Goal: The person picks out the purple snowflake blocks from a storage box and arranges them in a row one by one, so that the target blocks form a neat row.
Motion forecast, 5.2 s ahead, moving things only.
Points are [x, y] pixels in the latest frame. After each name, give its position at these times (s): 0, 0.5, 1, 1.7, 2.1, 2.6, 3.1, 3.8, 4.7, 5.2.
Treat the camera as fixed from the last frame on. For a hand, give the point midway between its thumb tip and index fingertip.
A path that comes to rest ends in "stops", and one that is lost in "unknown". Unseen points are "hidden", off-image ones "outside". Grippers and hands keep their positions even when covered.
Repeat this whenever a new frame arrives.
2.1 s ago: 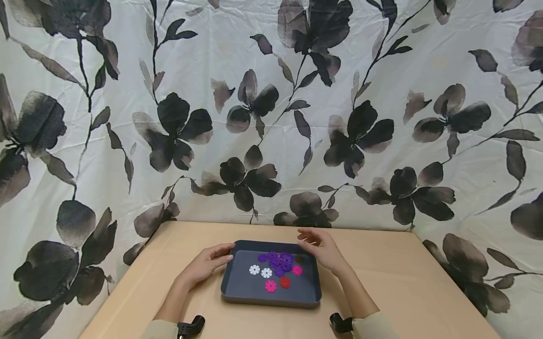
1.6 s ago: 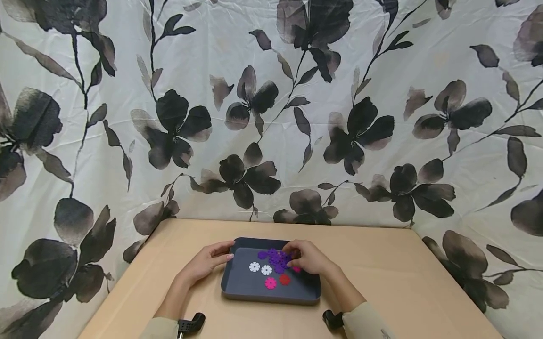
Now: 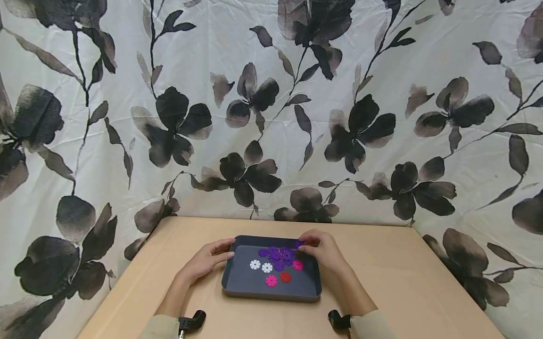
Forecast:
purple snowflake block: [298, 244] [314, 239] [322, 244] [323, 257] stops
right hand: [297, 247] [313, 242] [321, 246] [325, 260] [325, 258] [315, 241] [295, 245] [282, 254] [284, 259] [285, 254]

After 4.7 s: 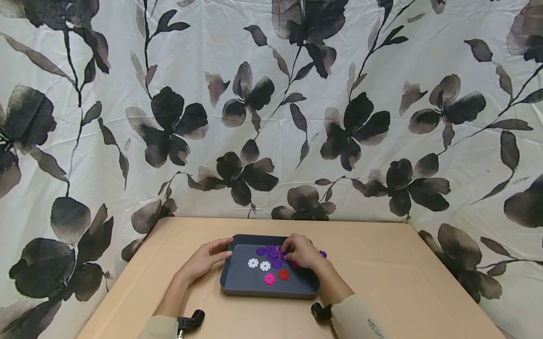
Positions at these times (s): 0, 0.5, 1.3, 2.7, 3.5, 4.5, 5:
purple snowflake block: [283, 255] [286, 252] [303, 237] [331, 252] stops
right hand: [281, 257] [282, 253] [300, 240] [329, 254] [328, 242] [285, 246] [272, 253]

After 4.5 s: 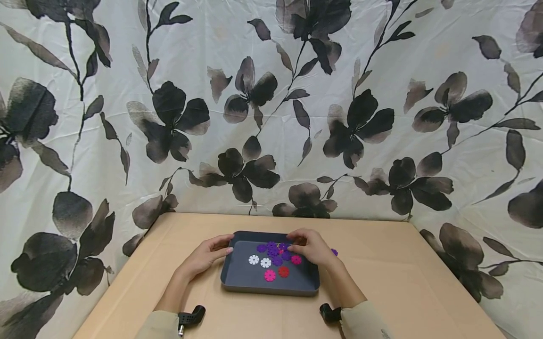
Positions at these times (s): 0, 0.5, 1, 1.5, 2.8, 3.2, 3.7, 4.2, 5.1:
purple snowflake block: hidden [277, 252] [276, 252] [277, 252] [295, 241] [306, 238] [331, 237] [342, 247] [343, 254]
right hand: [286, 244] [273, 250] [271, 250] [272, 252] [293, 243] [305, 240] [331, 239] [341, 248] [341, 244]

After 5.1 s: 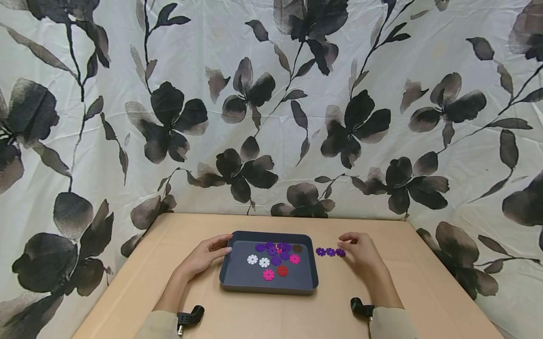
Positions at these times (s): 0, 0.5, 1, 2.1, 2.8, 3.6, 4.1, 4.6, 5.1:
purple snowflake block: [276, 260] [276, 260] [276, 260] [276, 260] [278, 261] [285, 246] [317, 233] [334, 235] [347, 240]
right hand: [339, 243] [321, 233] [297, 238] [273, 261] [274, 264] [286, 247] [316, 236] [333, 236] [347, 243]

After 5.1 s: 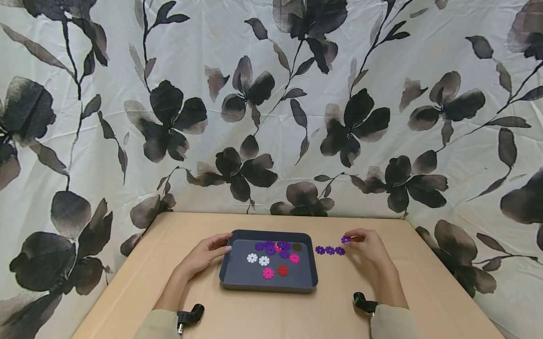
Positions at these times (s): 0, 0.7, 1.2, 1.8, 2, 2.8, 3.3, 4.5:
purple snowflake block: [346, 239] [350, 249] stops
right hand: [347, 242] [349, 251] [349, 249] [332, 225] [324, 224] [283, 243] [280, 251] [280, 256]

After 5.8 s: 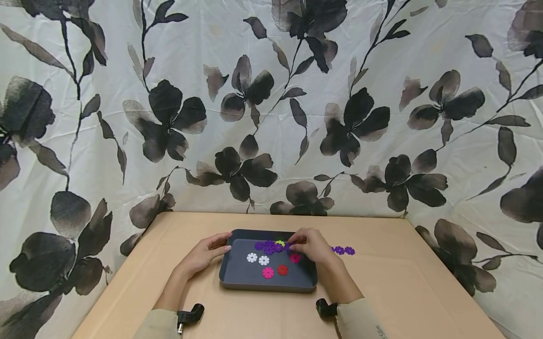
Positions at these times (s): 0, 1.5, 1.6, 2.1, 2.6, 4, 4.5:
purple snowflake block: [288, 246] [349, 237] [353, 239] [358, 245] [360, 249] hidden [360, 251]
right hand: [288, 246] [350, 238] [352, 240] [358, 247] [360, 251] [331, 223] [305, 227]

